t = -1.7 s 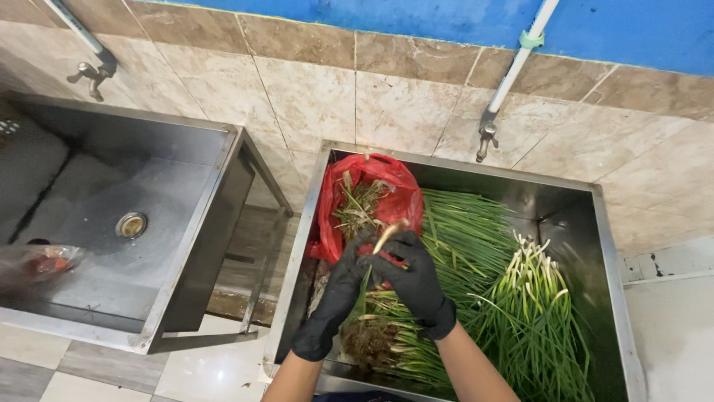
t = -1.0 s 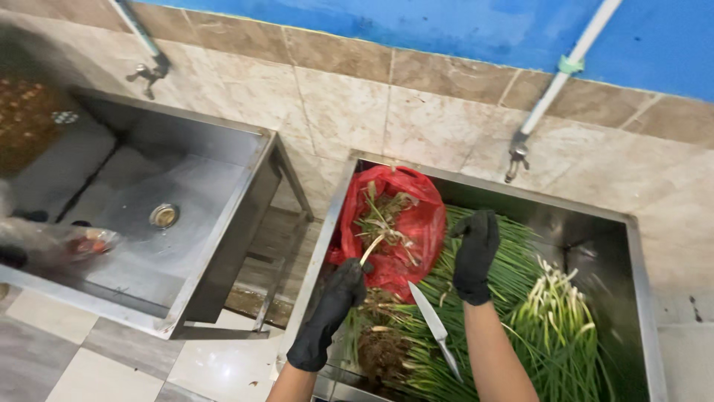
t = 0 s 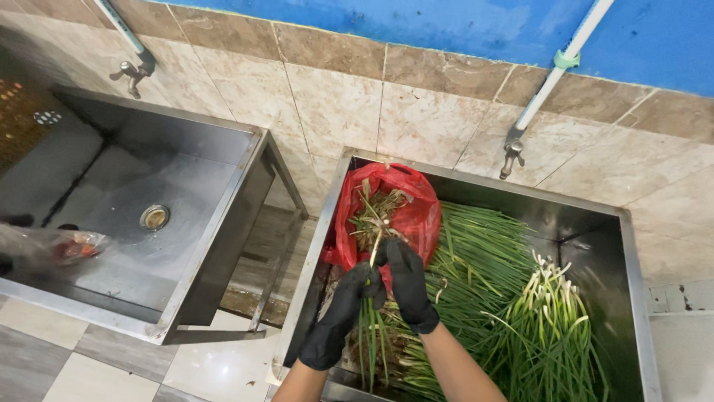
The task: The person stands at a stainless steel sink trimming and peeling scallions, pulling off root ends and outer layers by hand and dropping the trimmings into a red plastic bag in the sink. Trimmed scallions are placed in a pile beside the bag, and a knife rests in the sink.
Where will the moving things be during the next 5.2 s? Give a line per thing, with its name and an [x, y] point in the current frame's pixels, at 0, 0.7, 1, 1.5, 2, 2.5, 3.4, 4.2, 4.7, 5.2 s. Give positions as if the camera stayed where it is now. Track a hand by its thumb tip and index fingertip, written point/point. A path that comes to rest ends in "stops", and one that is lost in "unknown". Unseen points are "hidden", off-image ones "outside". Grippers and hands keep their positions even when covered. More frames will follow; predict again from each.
single scallion: [369, 274] [372, 279] [357, 279] [370, 274] [375, 281] [376, 286] [359, 291] [377, 267] [356, 248] [341, 240]
left hand: [364, 268]/[373, 281] [371, 275]/[375, 288] [358, 273]/[365, 283] [371, 279]/[367, 278] [380, 284]/[379, 281] [379, 289]/[383, 286] [343, 269]/[357, 266] [354, 227]/[361, 229] [327, 209]/[333, 210] [314, 205]/[316, 206]
right hand: [389, 248]/[380, 257] [397, 247]/[393, 246] [442, 215]/[432, 225] [371, 268]/[375, 268] [389, 261]/[392, 252] [401, 244]/[393, 255] [398, 226]/[400, 214] [397, 269]/[372, 276] [421, 289]/[396, 294] [411, 318]/[403, 316]

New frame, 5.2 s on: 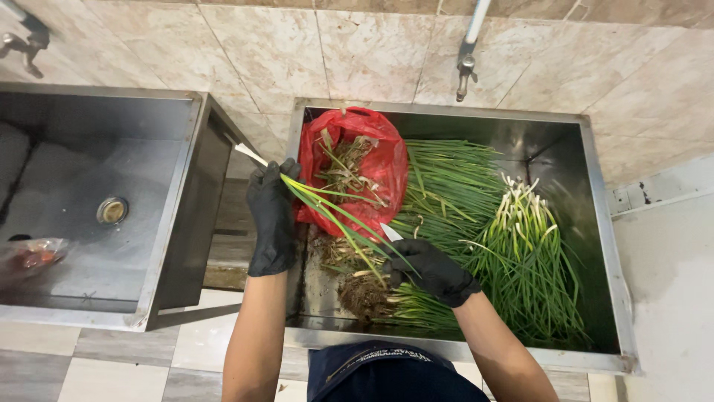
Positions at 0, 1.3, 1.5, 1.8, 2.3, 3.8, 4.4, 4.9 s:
steel kitchen knife: [402, 246] [402, 246] [402, 246] [402, 246] [402, 246] [420, 279] [463, 257] [437, 171]
single scallion: [309, 198] [296, 196] [301, 204] [319, 207] [316, 217] hidden hidden hidden
left hand: [274, 167]/[276, 168] [262, 175]/[268, 170] [272, 177]/[280, 171] [302, 185]/[306, 178] [319, 214]/[327, 213] [387, 267]/[373, 260] [364, 239]/[361, 230] [392, 194]/[393, 180]
right hand: [390, 260]/[383, 259] [369, 168]/[361, 159] [350, 197]/[341, 192] [331, 209]/[332, 210] [400, 141]/[398, 142] [417, 292]/[425, 285] [458, 281]/[459, 280] [412, 214]/[417, 208]

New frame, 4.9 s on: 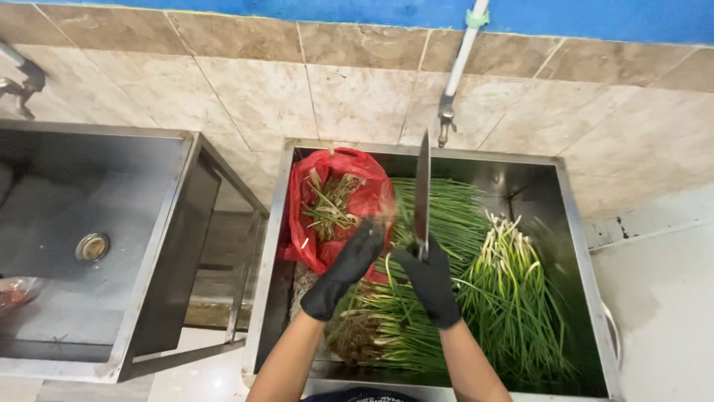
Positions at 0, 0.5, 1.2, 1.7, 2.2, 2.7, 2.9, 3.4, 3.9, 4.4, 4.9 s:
steel kitchen knife: [422, 212] [374, 209] [381, 245] [399, 303] stops
small bunch of scallions: [357, 266] [339, 273] [317, 288] [338, 290] [339, 277] [304, 247] [345, 255] [340, 265] [333, 273] [336, 272] [304, 285]
left hand: [379, 231]/[381, 218] [353, 247]/[358, 244] [339, 266]/[345, 261] [336, 259]/[351, 260] [343, 252]/[350, 251] [323, 245]/[327, 232] [361, 230]/[363, 226] [346, 251]/[353, 252] [331, 248]/[341, 255] [337, 251]/[345, 261] [295, 259]/[311, 264]
right hand: [399, 253]/[404, 246] [379, 247]/[386, 242] [385, 258]/[394, 272] [389, 308]/[397, 303] [348, 240]/[349, 239] [358, 201]/[358, 195] [352, 203]/[355, 203] [386, 172]/[382, 180] [332, 239]/[329, 244] [351, 214]/[355, 217] [341, 176]/[340, 175]

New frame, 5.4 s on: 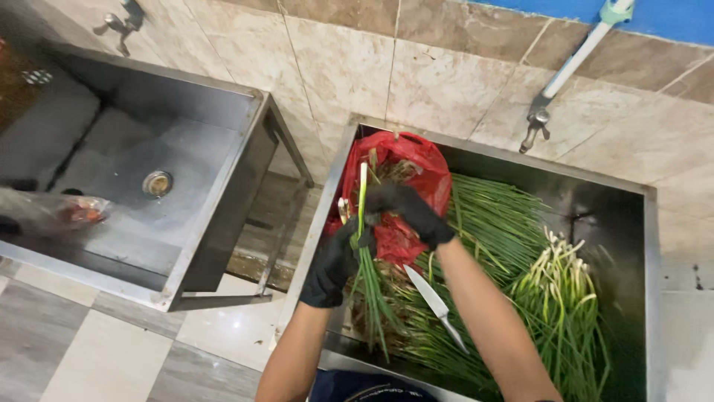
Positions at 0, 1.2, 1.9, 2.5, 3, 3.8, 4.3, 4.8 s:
small bunch of scallions: [363, 251] [387, 268] [352, 276] [360, 270] [386, 274] [395, 260] [349, 251] [355, 261]
single scallion: hidden [529, 165] [598, 256] [568, 294] hidden hidden hidden hidden
left hand: [354, 217]/[368, 224] [413, 258]/[416, 264] [374, 247]/[372, 253] [366, 231]/[377, 234] [393, 254]/[408, 251] [397, 243]/[401, 238] [362, 250]/[361, 246] [372, 254]/[372, 246]
right hand: [377, 189]/[364, 189] [578, 145]/[576, 147] [622, 255]/[611, 259] [558, 280]/[578, 277] [422, 228]/[420, 230] [410, 239]/[411, 238] [446, 166]/[438, 178] [374, 242]/[373, 241]

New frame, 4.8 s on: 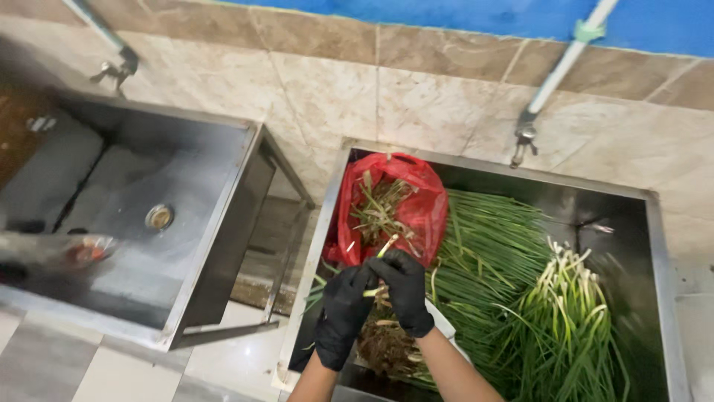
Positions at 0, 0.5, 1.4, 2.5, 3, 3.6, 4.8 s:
small bunch of scallions: [355, 285] [354, 286] [367, 232] [357, 277] [361, 267] [368, 288] [357, 279]
left hand: [372, 276]/[371, 268] [374, 272]/[370, 261] [355, 207]/[358, 212] [377, 265]/[376, 258] [367, 256]/[371, 267] [366, 255]/[372, 268] [372, 269]/[373, 261]
right hand: [373, 264]/[372, 264] [421, 223]/[417, 219] [407, 245]/[383, 257] [401, 229]/[402, 230] [376, 235]/[377, 228] [388, 230]/[385, 227] [447, 221]/[441, 224]

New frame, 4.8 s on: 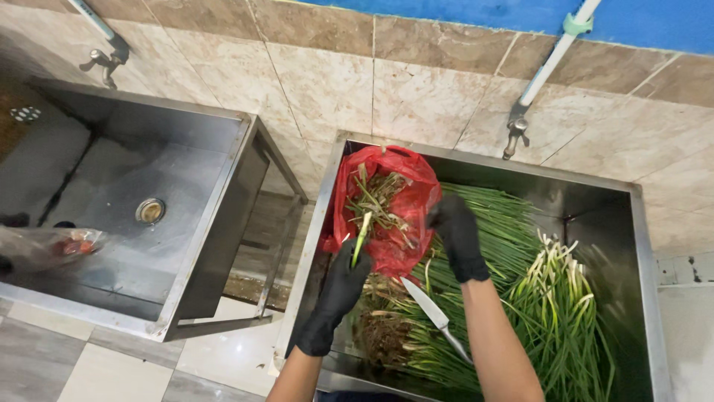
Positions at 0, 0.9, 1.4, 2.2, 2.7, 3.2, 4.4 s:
small bunch of scallions: [351, 270] [370, 275] [352, 264] [331, 279] [342, 277] [346, 282] hidden
left hand: [367, 260]/[367, 253] [368, 258]/[377, 258] [363, 251]/[364, 233] [336, 271]/[344, 274] [348, 263]/[352, 264] [335, 263]/[347, 260] [404, 331]/[401, 315]
right hand: [440, 213]/[434, 216] [375, 250]/[374, 249] [389, 240]/[382, 235] [395, 172]/[392, 169] [363, 224]/[358, 221] [386, 199]/[387, 199] [434, 340]/[437, 323]

